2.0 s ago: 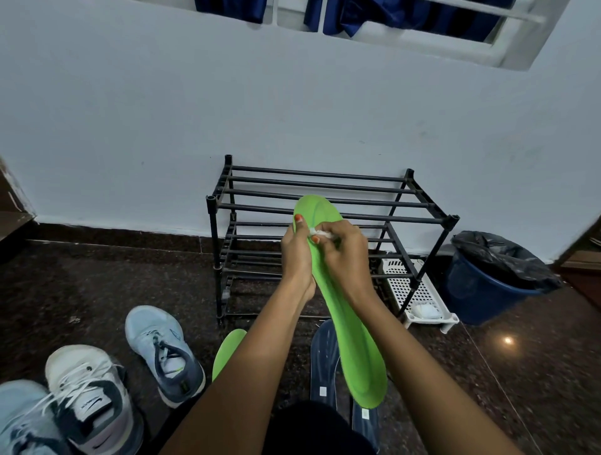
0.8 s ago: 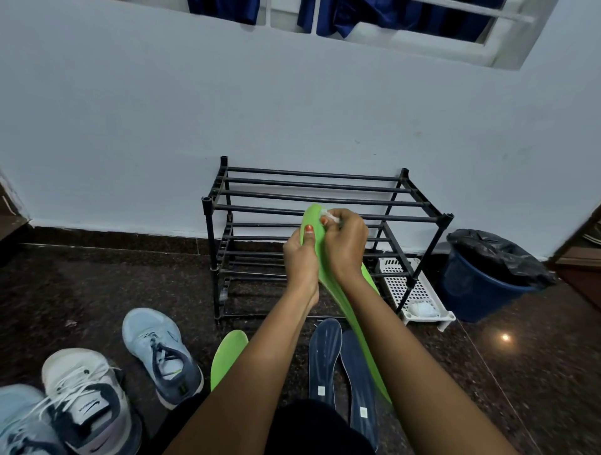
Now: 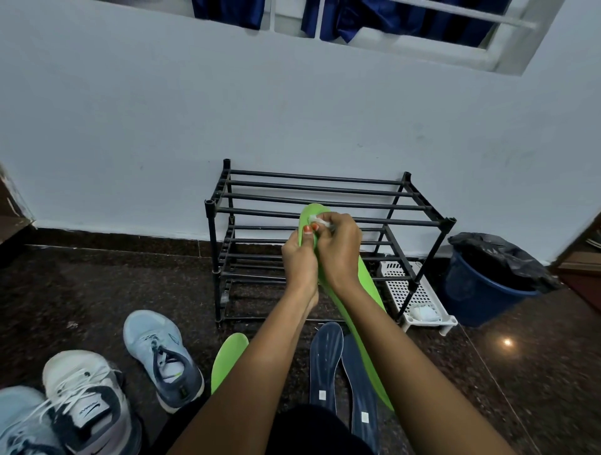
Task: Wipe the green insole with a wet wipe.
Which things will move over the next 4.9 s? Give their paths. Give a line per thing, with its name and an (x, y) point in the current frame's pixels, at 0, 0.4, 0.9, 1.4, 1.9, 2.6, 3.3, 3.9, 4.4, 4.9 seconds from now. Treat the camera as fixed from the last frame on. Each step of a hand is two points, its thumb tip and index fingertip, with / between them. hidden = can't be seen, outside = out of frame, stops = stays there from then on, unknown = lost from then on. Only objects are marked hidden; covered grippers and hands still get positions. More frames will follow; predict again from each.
green insole: (349, 296) (343, 306) (342, 298) (357, 284) (344, 286) (347, 285) (344, 299) (347, 282) (348, 279) (364, 286)
white wet wipe: (319, 221) (320, 221) (314, 235) (314, 221) (313, 222) (320, 222) (319, 224) (318, 233) (326, 233) (319, 231)
right hand: (318, 222)/(317, 219) (319, 223)/(320, 212) (312, 240)/(315, 224) (319, 222)/(317, 222) (316, 223)/(315, 223) (324, 223)/(320, 223) (323, 227)/(319, 226) (318, 233)/(317, 233) (327, 232)/(327, 235) (321, 230)/(320, 232)

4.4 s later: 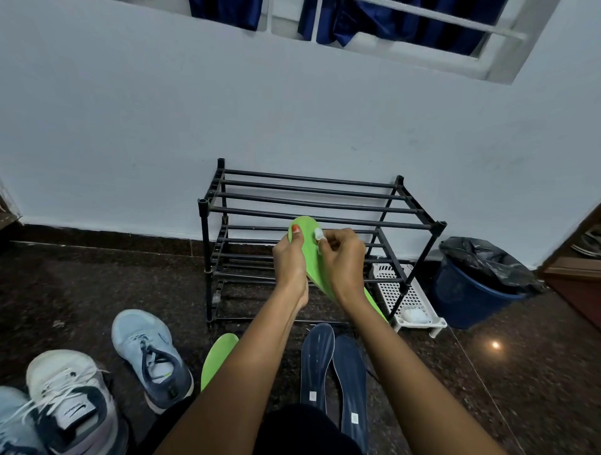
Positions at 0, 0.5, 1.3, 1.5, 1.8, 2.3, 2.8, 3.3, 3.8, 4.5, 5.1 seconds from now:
green insole: (340, 280) (356, 287) (363, 286) (344, 281) (365, 285) (342, 277) (331, 284) (351, 284) (366, 287) (356, 280) (328, 273)
white wet wipe: (319, 234) (312, 232) (302, 225) (302, 237) (314, 219) (309, 241) (304, 255) (315, 234) (314, 231) (307, 233) (326, 224)
left hand: (298, 226)/(311, 226) (297, 228)/(313, 228) (297, 229)/(312, 230) (292, 224)/(310, 231) (301, 226)/(318, 226) (291, 223)/(309, 224) (286, 222)/(304, 226) (293, 227)/(307, 227) (298, 231)/(314, 233) (290, 228)/(305, 228) (306, 219)/(316, 222)
right hand: (320, 233)/(320, 236) (314, 231)/(313, 233) (307, 225)/(302, 223) (307, 240)/(298, 237) (318, 220)/(313, 217) (312, 241)/(308, 243) (305, 255)/(302, 252) (318, 235)/(315, 233) (315, 230)/(313, 234) (307, 230)/(307, 234) (325, 223)/(324, 224)

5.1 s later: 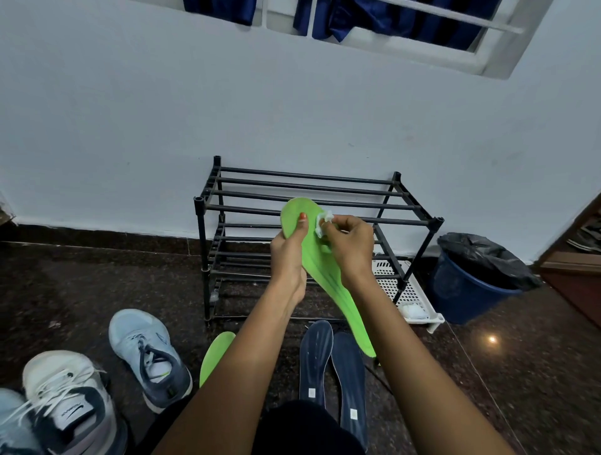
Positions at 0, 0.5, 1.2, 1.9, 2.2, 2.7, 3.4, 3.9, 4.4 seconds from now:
green insole: (326, 270) (321, 266) (319, 283) (348, 277) (341, 271) (333, 272) (326, 282) (324, 298) (330, 298)
white wet wipe: (323, 221) (314, 238) (304, 257) (306, 241) (309, 230) (320, 226) (339, 230) (310, 240) (311, 229)
left hand: (303, 216)/(313, 219) (285, 216)/(297, 223) (293, 223)/(306, 230) (296, 226)/(309, 234) (294, 223)/(306, 227) (296, 223)/(309, 230) (309, 210)/(329, 214) (300, 214)/(323, 228) (300, 221)/(320, 230)
right hand: (322, 220)/(322, 221) (306, 243)/(305, 235) (315, 258)/(307, 254) (318, 242)/(308, 238) (320, 238)/(309, 232) (324, 229)/(321, 229) (337, 223)/(340, 228) (310, 241)/(307, 236) (313, 230)/(308, 230)

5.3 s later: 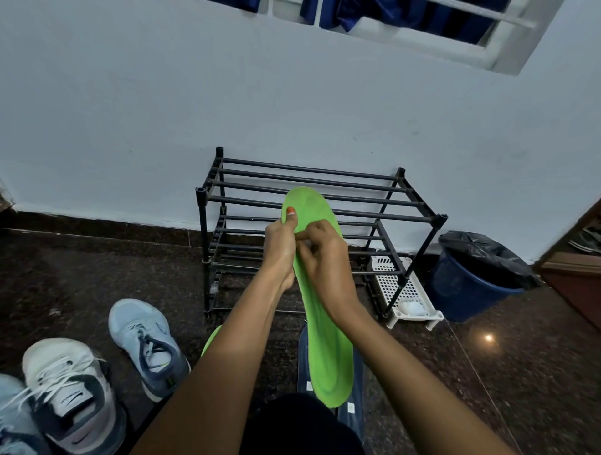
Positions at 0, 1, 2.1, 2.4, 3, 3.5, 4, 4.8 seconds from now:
green insole: (319, 291) (318, 286) (320, 289) (323, 285) (319, 266) (316, 268) (316, 273) (315, 276)
white wet wipe: (305, 241) (309, 244) (310, 254) (315, 242) (334, 225) (321, 222) (304, 236) (307, 245)
left hand: (293, 209)/(309, 219) (286, 212)/(298, 220) (293, 212)/(302, 222) (295, 211)/(307, 222) (313, 211)/(323, 211) (301, 203)/(319, 213) (295, 203)/(314, 220) (298, 207)/(309, 225)
right hand: (302, 241)/(295, 241) (308, 244)/(301, 244) (306, 253)/(298, 252) (312, 239)/(307, 237) (333, 217)/(332, 223) (327, 229)/(320, 213) (308, 240)/(303, 230) (306, 244)/(302, 237)

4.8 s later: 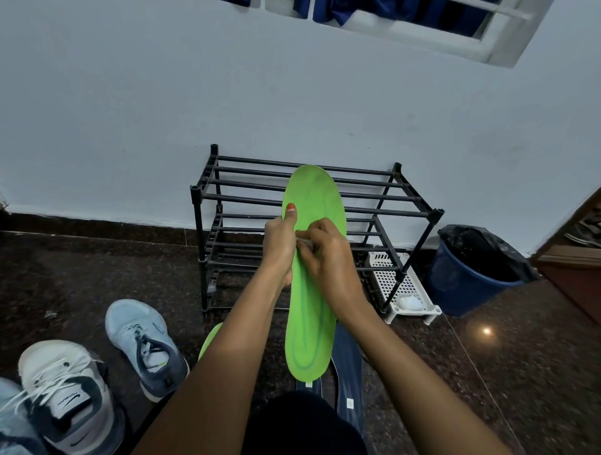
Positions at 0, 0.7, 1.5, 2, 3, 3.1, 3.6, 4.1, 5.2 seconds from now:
green insole: (312, 272) (319, 281) (318, 277) (311, 269) (309, 268) (309, 267) (315, 265) (321, 258) (319, 261)
white wet wipe: (302, 241) (312, 225) (306, 235) (299, 245) (297, 257) (298, 256) (314, 225) (324, 222) (306, 228)
left hand: (294, 203)/(305, 221) (302, 211)/(315, 225) (298, 210)/(313, 223) (289, 212)/(301, 221) (280, 209)/(293, 221) (281, 210)/(296, 221) (286, 205)/(304, 214) (301, 203)/(314, 215) (296, 216)/(319, 226)
right hand: (302, 240)/(297, 234) (315, 229)/(312, 226) (312, 227)/(309, 229) (310, 245)/(305, 242) (300, 255)/(295, 257) (301, 254)/(297, 254) (312, 224)/(313, 227) (322, 223)/(322, 222) (316, 231)/(310, 227)

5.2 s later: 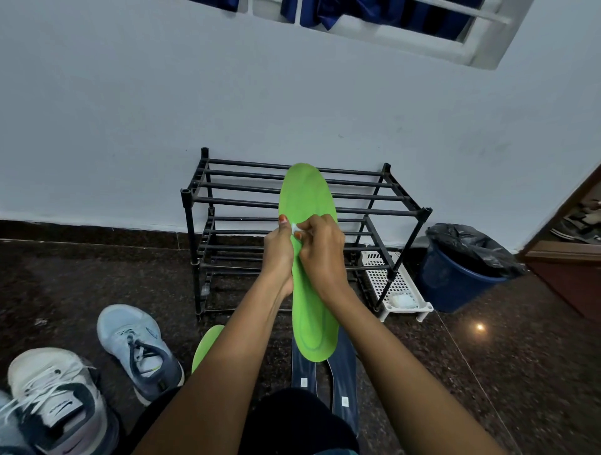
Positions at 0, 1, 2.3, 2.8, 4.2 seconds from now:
green insole: (309, 261) (306, 256) (309, 254) (300, 271) (317, 273)
white wet wipe: (296, 229) (296, 244) (307, 225) (300, 244) (321, 220)
left hand: (285, 218)/(309, 227) (280, 215)/(300, 223) (283, 215)/(303, 222) (297, 227)/(297, 226) (307, 238)/(306, 228)
right hand: (306, 232)/(300, 228) (303, 242)/(300, 244) (312, 222)/(312, 224) (300, 244)/(299, 240) (321, 216)/(317, 220)

